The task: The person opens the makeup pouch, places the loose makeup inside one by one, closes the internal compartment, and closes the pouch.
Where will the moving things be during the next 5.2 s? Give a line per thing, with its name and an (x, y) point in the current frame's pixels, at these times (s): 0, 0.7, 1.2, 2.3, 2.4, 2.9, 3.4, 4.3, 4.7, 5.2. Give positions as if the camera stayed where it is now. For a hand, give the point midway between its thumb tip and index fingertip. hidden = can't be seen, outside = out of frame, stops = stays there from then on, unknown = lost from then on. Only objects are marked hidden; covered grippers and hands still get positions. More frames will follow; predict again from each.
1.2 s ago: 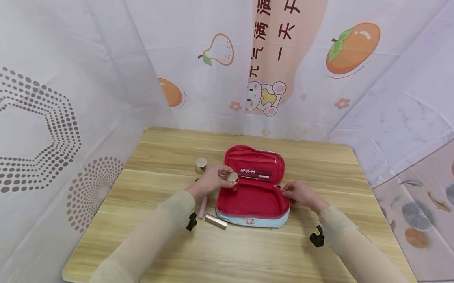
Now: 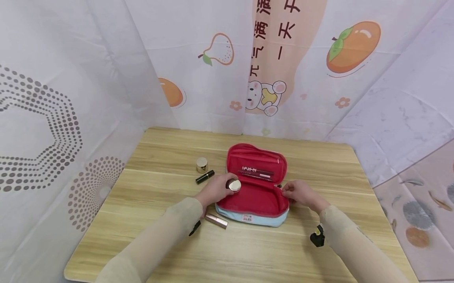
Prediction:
gold cosmetic jar: (202, 164) (202, 164) (202, 164) (202, 164) (202, 164) (201, 163) (201, 162) (220, 163) (231, 165) (244, 172)
left hand: (235, 188) (215, 163) (192, 153) (201, 163) (201, 163) (201, 165) (201, 163) (222, 165) (234, 168) (247, 174)

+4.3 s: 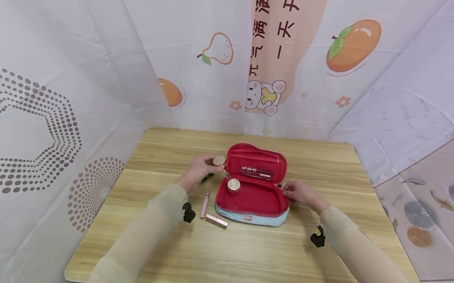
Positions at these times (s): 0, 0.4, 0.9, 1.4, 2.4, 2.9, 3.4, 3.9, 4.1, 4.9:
gold cosmetic jar: (219, 163) (231, 165) (244, 172) (250, 180) (248, 186) stops
left hand: (221, 166) (234, 168) (246, 174) (254, 182) (248, 188) (247, 191) (244, 185) (217, 166) (208, 165) (203, 174)

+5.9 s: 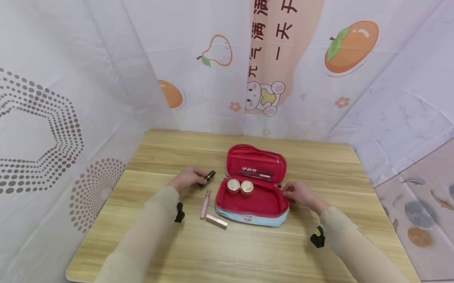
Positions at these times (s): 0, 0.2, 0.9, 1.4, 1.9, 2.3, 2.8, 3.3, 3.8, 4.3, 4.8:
black lipstick: (208, 177) (212, 178) (234, 191) (240, 195) (239, 197) (236, 199) stops
left hand: (205, 180) (209, 181) (230, 193) (235, 198) (235, 198) (233, 201) (230, 196) (209, 193) (203, 200) (203, 205) (204, 205)

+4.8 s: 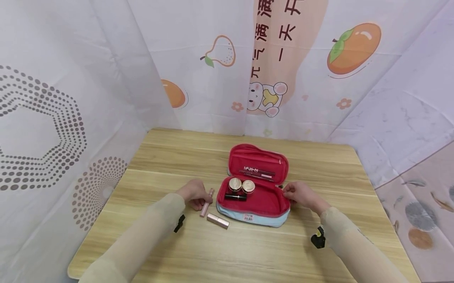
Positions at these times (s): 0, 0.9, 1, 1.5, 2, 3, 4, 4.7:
slim pink cosmetic tube: (207, 203) (220, 189) (221, 189) (230, 188) (237, 197) (238, 204) stops
left hand: (206, 205) (221, 189) (222, 187) (232, 189) (237, 201) (232, 203) (219, 221) (216, 225)

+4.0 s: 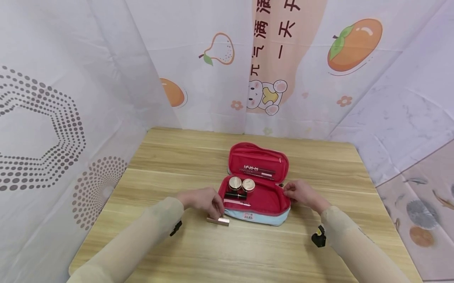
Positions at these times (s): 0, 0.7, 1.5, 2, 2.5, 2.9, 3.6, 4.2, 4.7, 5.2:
rose-gold lipstick: (218, 220) (219, 221) (222, 214) (235, 199) stops
left hand: (219, 220) (216, 224) (219, 216) (232, 201) (236, 200) (235, 202) (235, 204) (234, 200) (225, 175) (220, 166)
right hand: (284, 197) (284, 197) (283, 196) (284, 196) (283, 196) (283, 197) (283, 196) (284, 197) (284, 192) (286, 182)

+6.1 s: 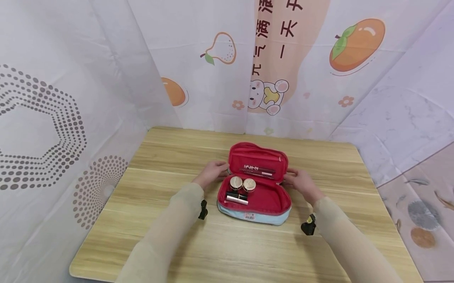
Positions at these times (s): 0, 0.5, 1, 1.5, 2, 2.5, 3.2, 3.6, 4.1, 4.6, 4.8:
left hand: (226, 165) (224, 164) (224, 162) (223, 162) (224, 163) (225, 164) (225, 165) (220, 163) (237, 164) (260, 169) (269, 171)
right hand: (283, 173) (282, 172) (283, 170) (284, 165) (284, 165) (285, 163) stops

